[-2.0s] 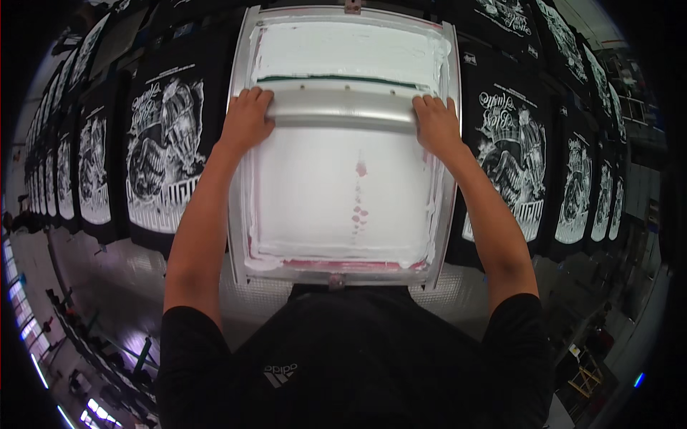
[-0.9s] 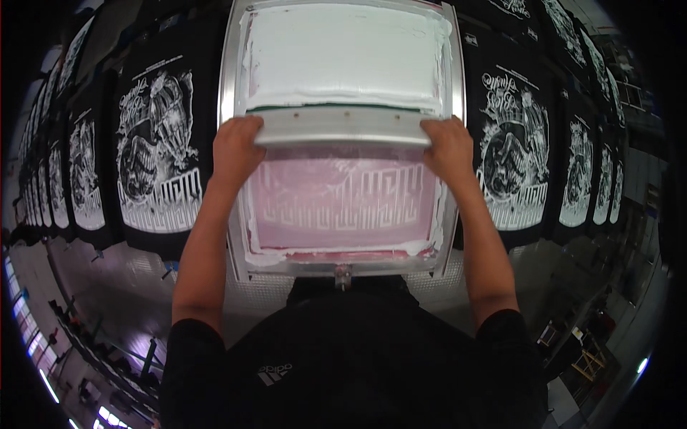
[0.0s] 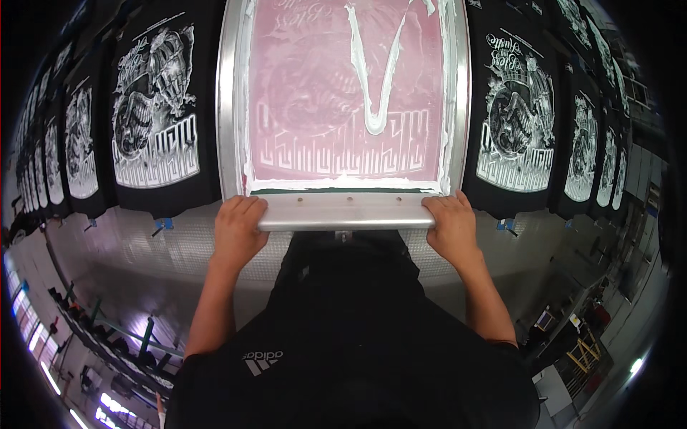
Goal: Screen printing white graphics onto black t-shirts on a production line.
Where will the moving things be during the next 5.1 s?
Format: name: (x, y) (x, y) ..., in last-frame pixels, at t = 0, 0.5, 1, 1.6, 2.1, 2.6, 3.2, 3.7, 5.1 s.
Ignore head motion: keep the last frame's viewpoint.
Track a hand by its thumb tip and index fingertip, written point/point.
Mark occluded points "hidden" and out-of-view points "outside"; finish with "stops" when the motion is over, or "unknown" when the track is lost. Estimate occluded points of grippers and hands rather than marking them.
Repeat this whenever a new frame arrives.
aluminum-handled squeegee: (347, 212) (344, 102) outside (344, 212) (346, 29) outside outside (343, 76) (419, 179)
aluminum-framed printing screen: (345, 86) (345, 86) (345, 86) (345, 86) (345, 86) (345, 86) (344, 84) (345, 83) (400, 88)
left hand: (259, 223)/(265, 205) (253, 116)/(260, 96) outside (258, 228)/(262, 209) (257, 39)/(261, 21) outside (345, 247)/(340, 254) (349, 234)/(347, 240) (282, 184)/(275, 170)
right hand: (436, 222)/(427, 204) (435, 127)/(428, 103) outside (437, 224)/(424, 204) (438, 55)/(428, 34) outside outside (402, 80)/(381, 67) (505, 197)/(508, 184)

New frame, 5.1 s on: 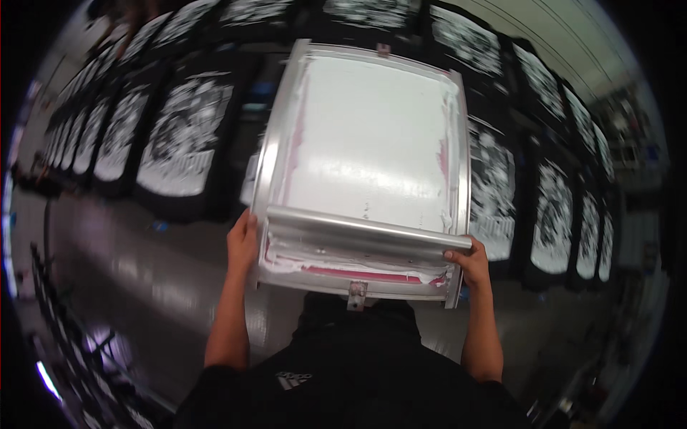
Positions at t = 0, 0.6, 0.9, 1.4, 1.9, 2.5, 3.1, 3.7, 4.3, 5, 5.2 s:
aluminum-handled squeegee: (365, 236) (467, 250) (464, 235) (456, 247) (486, 221) (476, 154) (470, 278) (477, 164) (478, 223) (472, 196) (474, 145)
aluminum-framed printing screen: (367, 166) (456, 190) stops
left hand: (253, 215)/(252, 207) (388, 234)/(376, 228) (383, 214)/(372, 210) (395, 228)/(381, 217) (445, 207)/(442, 196) (429, 145)/(434, 135) (419, 282)/(427, 269) (425, 154)/(432, 140) (419, 216)/(420, 198) (419, 190)/(428, 177) (427, 131)/(431, 118)
right hand: (448, 254)/(453, 243) (521, 265)/(523, 254) (519, 251)/(520, 241) (515, 260)/(517, 251) (527, 241)/(523, 231) (513, 173)/(511, 165) (510, 288)/(508, 277) (514, 185)/(513, 173) (524, 238)/(517, 224) (513, 217)/(510, 202) (515, 169)/(510, 154)

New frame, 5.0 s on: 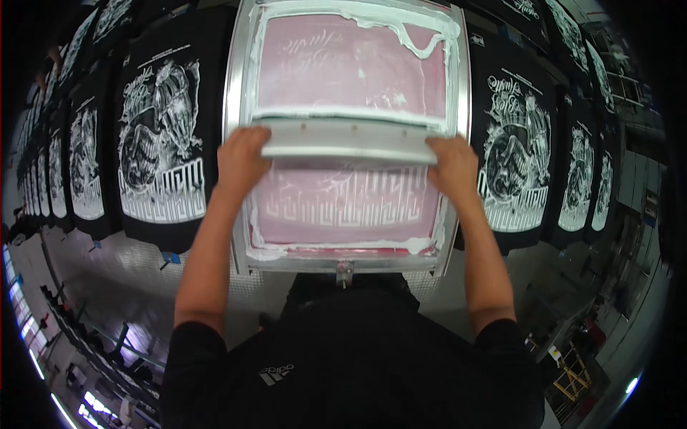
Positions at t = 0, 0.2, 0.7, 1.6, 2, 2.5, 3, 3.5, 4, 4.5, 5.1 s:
aluminum-handled squeegee: (349, 143) (353, 63) (349, 163) (358, 33) outside outside (345, 69) (344, 272) (346, 229) (409, 238) (507, 223)
aluminum-framed printing screen: (348, 127) (348, 127) (348, 127) (348, 127) (348, 127) (345, 123) (349, 132) (346, 121) (348, 125) (405, 144) (511, 155)
left hand: (261, 153)/(267, 133) (269, 68)/(274, 48) (244, 170)/(244, 145) (278, 42)/(277, 24) outside (344, 287)/(344, 291) (349, 283)/(347, 288) (345, 272)/(339, 269) (246, 260)/(246, 256) (282, 234)/(275, 219) (436, 213)/(420, 201)
right hand: (438, 164)/(430, 141) (443, 88)/(433, 66) (459, 184)/(447, 158) (443, 63)/(435, 45) (450, 13)/outside outside (413, 77)/(386, 58) (384, 281)/(376, 274) (446, 246)/(447, 228) (498, 254)/(503, 240) (552, 238)/(555, 227)

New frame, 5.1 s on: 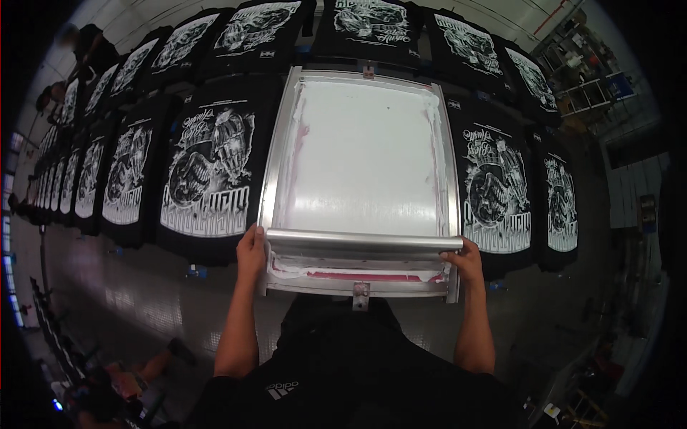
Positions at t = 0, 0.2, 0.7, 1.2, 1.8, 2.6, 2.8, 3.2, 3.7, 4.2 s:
aluminum-handled squeegee: (363, 246) (365, 243) (361, 232) (359, 243) (361, 246) (372, 250) (370, 250) (358, 244) (357, 251) (360, 267)
right hand: (442, 257)/(445, 243) (444, 250)/(445, 237) (437, 242)/(439, 229) (433, 252)/(435, 237) (440, 256)/(441, 246) (443, 259)/(446, 250) (443, 263)/(448, 252) (436, 257)/(439, 245) (434, 260)/(433, 249) (434, 271)/(430, 264)

